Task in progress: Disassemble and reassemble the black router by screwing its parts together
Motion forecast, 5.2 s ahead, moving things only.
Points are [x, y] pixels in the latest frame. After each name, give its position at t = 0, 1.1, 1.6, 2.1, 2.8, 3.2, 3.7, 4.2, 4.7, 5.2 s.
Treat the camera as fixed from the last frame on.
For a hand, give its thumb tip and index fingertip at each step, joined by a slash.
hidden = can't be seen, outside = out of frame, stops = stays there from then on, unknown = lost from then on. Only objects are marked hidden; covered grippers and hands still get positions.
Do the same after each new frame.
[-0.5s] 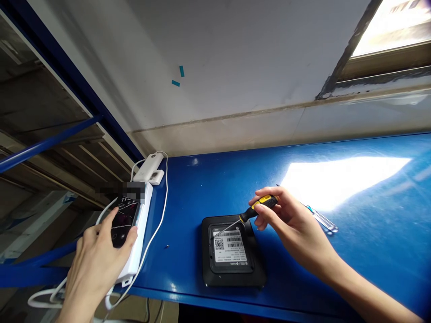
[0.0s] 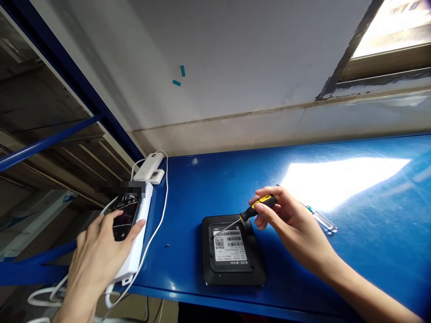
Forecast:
black and yellow screwdriver: [253, 209] [253, 210] [253, 210] [253, 210] [253, 210] [253, 210] [253, 211] [261, 208] [289, 200] [308, 192]
black router with white label: [232, 250] [232, 250] [232, 250] [232, 250] [232, 250] [232, 250] [232, 250] [232, 250] [240, 246] [246, 244]
left hand: [139, 217]/[116, 210] [137, 225]/[113, 217] [137, 229]/[116, 221] [134, 238]/[120, 234] [135, 233]/[112, 222] [134, 230]/[108, 215] [135, 232]/[104, 217] [234, 291]/[209, 228] [239, 276]/[216, 216] [240, 269]/[222, 214]
right hand: [256, 202]/[255, 197] [257, 203]/[256, 197] [257, 204]/[257, 197] [258, 203]/[256, 197] [257, 204]/[257, 198] [257, 203]/[257, 197] [257, 203]/[257, 197] [264, 199]/[267, 189] [301, 187]/[307, 179] [320, 177]/[319, 165]

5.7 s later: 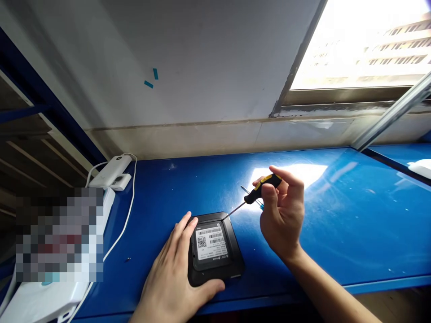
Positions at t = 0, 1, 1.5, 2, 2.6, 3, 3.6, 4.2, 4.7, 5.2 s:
black and yellow screwdriver: [257, 191] [243, 182] [243, 182] [247, 189] [248, 186] [248, 185] [246, 184] [248, 186] [243, 200] [245, 202]
black router with white label: [213, 246] [212, 242] [212, 242] [213, 242] [212, 242] [211, 242] [212, 239] [210, 237] stops
left hand: [207, 274]/[195, 220] [203, 267]/[192, 218] [200, 264]/[190, 218] [206, 264]/[191, 218] [202, 264]/[192, 219] [201, 264]/[191, 219] [203, 267]/[187, 214] [202, 259]/[191, 218] [199, 254]/[187, 218] [198, 258]/[188, 221]
right hand: [265, 184]/[268, 171] [248, 169]/[247, 163] [256, 168]/[246, 158] [248, 175]/[248, 168] [266, 171]/[254, 159] [265, 171]/[254, 160] [263, 170]/[253, 162] [261, 169]/[260, 155] [244, 182]/[242, 173] [254, 184]/[240, 171]

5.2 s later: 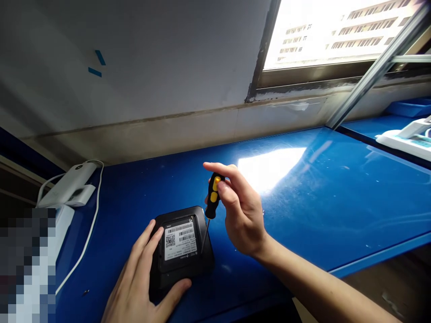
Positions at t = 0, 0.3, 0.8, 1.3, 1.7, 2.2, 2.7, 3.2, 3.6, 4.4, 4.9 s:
black and yellow screwdriver: [212, 205] [210, 202] [210, 203] [213, 206] [213, 205] [204, 204] [188, 219] [189, 213] [187, 211] [189, 216] [218, 188]
right hand: [221, 182]/[205, 169] [211, 184]/[204, 164] [207, 186]/[204, 167] [206, 186]/[205, 170] [207, 187]/[205, 169] [206, 189]/[213, 172] [184, 213]/[189, 196] [193, 205]/[187, 184] [188, 209]/[189, 177] [189, 207]/[187, 187] [217, 177]/[220, 161]

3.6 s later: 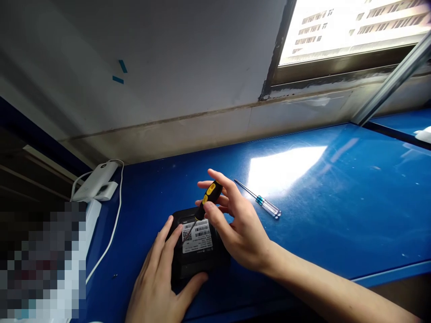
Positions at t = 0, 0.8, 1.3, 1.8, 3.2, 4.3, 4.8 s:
black and yellow screwdriver: [204, 206] [206, 211] [235, 185] [235, 183] [240, 181] stops
left hand: [191, 262]/[181, 225] [191, 262]/[181, 226] [193, 260]/[180, 225] [192, 262]/[180, 225] [194, 263]/[181, 225] [230, 254]/[215, 211] [218, 246]/[209, 214]
right hand: [205, 204]/[205, 174] [206, 202]/[205, 183] [234, 174]/[237, 158] [234, 170]/[237, 157] [240, 166]/[243, 152] [235, 166]/[239, 155] [238, 167]/[246, 145]

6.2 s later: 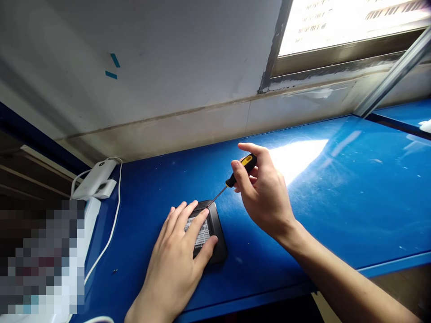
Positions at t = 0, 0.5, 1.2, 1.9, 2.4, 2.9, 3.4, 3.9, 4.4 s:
black and yellow screwdriver: [235, 177] [236, 173] [235, 174] [235, 175] [234, 172] [232, 174] [232, 172] [232, 173] [244, 172]
left hand: [209, 232]/[207, 210] [193, 246]/[182, 213] [193, 260]/[175, 216] [193, 260]/[176, 216] [193, 261]/[176, 216] [194, 260]/[177, 217] [193, 260]/[175, 217] [196, 262]/[177, 215] [193, 260]/[175, 216]
right hand: [233, 161]/[237, 148] [229, 164]/[243, 147] [234, 161]/[241, 143] [232, 161]/[239, 146] [234, 162]/[237, 148] [236, 156]/[237, 148] [236, 156]/[237, 145] [243, 154]/[238, 145] [245, 151]/[249, 139]

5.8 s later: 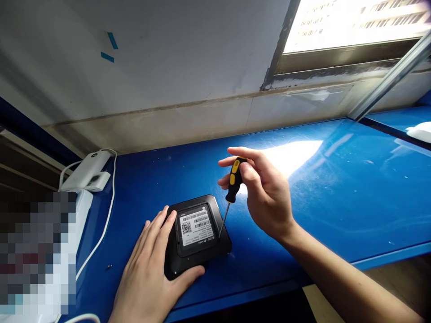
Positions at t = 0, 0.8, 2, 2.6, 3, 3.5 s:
black and yellow screwdriver: [233, 188] [232, 188] [206, 197] stops
right hand: [240, 162]/[229, 156] [240, 162]/[226, 156] [205, 187]/[212, 172] [213, 182]/[206, 163] [214, 182]/[205, 158] [208, 186]/[205, 166]

